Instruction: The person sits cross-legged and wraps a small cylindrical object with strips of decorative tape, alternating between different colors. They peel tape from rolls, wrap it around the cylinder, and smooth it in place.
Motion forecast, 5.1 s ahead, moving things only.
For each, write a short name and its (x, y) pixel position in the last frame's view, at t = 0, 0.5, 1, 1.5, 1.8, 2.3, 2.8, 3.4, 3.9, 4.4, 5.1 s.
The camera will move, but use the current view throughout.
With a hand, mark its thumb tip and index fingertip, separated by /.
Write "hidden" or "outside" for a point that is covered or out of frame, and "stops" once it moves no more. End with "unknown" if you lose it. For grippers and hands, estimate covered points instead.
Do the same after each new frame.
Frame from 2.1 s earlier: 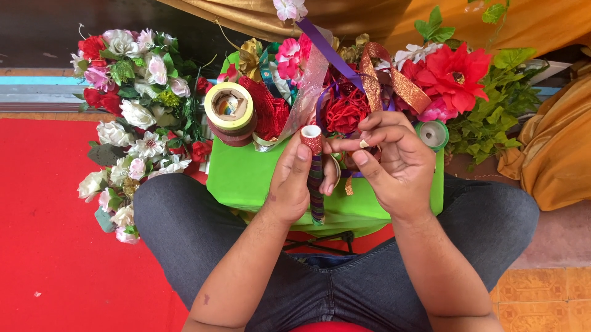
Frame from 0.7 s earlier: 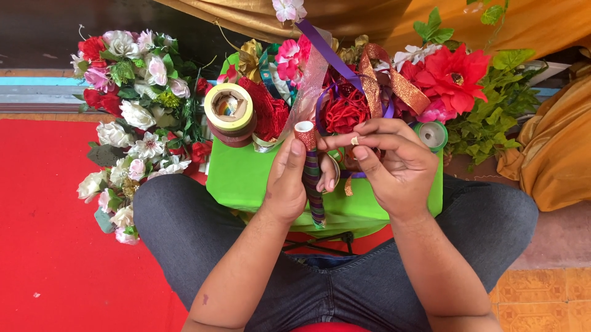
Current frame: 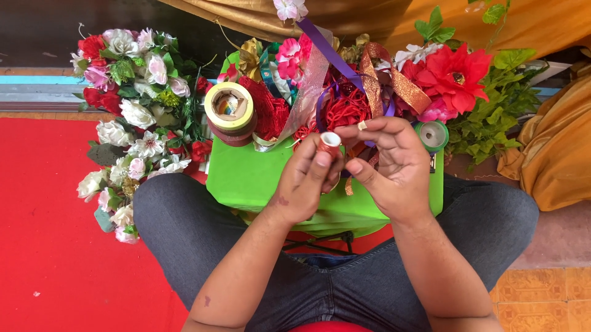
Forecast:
ribbon-wrapped tube with red glitter end: (326, 155) (334, 164) (324, 177) (323, 178) (322, 177) (316, 171) (311, 169) (301, 167) (302, 164) (317, 164) (331, 160)
small beige piece of tape: (362, 125) (367, 133) (364, 141) (368, 145) (366, 144) (349, 145) (339, 146) (332, 147) hidden hidden hidden
left hand: (325, 150)/(340, 155) (337, 165)/(352, 157) (321, 150)/(341, 147) (316, 150)/(338, 152) (316, 153)/(337, 151) (306, 144)/(323, 141) (321, 146)/(322, 146) (329, 144)/(310, 149) (336, 148)/(317, 154) (348, 154)/(338, 154) (338, 165)/(337, 144)
right hand: (347, 161)/(365, 124) (345, 163)/(373, 134) (362, 147)/(368, 141) (362, 148)/(372, 144) (357, 146)/(370, 144) (346, 157)/(355, 142) (346, 158)/(343, 145) (343, 156)/(338, 146) (360, 144)/(359, 134) (353, 154)/(355, 152) (328, 170)/(365, 167)

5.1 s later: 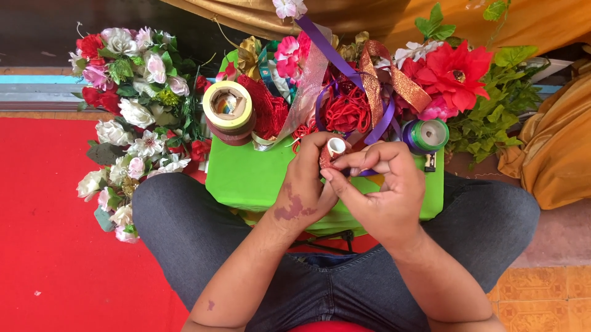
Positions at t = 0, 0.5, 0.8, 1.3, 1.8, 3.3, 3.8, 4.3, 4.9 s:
left hand: (336, 164)/(335, 143) (337, 164)/(335, 139) (342, 163)/(340, 138) (334, 164)/(334, 137) (341, 170)/(337, 144) (336, 160)/(352, 147) (325, 147)/(340, 134) (330, 151)/(341, 138) (333, 153)/(340, 137)
right hand: (326, 170)/(364, 167) (332, 168)/(373, 171) (329, 169)/(361, 179) (333, 164)/(366, 167) (342, 158)/(374, 152) (344, 161)/(372, 128) (352, 147)/(350, 144) (346, 146)/(345, 141) (345, 147)/(348, 143)

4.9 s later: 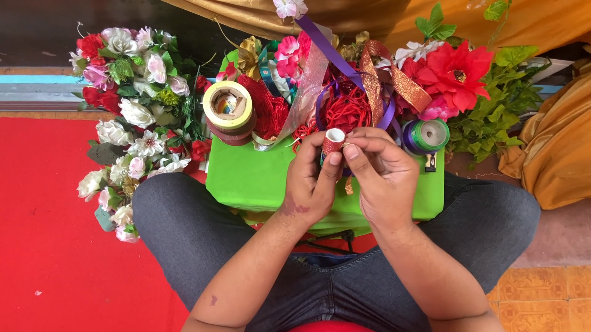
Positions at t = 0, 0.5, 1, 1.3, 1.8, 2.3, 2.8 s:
ribbon-wrapped tube with red glitter end: (330, 157) (331, 158) (332, 159) (332, 158) (330, 168) (337, 164) (333, 179)
left hand: (334, 153)/(340, 137) (336, 154)/(340, 134) (336, 158)/(340, 137) (336, 158)/(341, 137) (331, 156)/(344, 139) (338, 162)/(353, 146) (337, 155)/(358, 141)
right hand: (346, 147)/(348, 142) (349, 146)/(351, 144) (347, 146)/(352, 144) (347, 147)/(353, 145) (346, 154)/(353, 125) (348, 154)/(350, 141) (352, 152)/(352, 143)

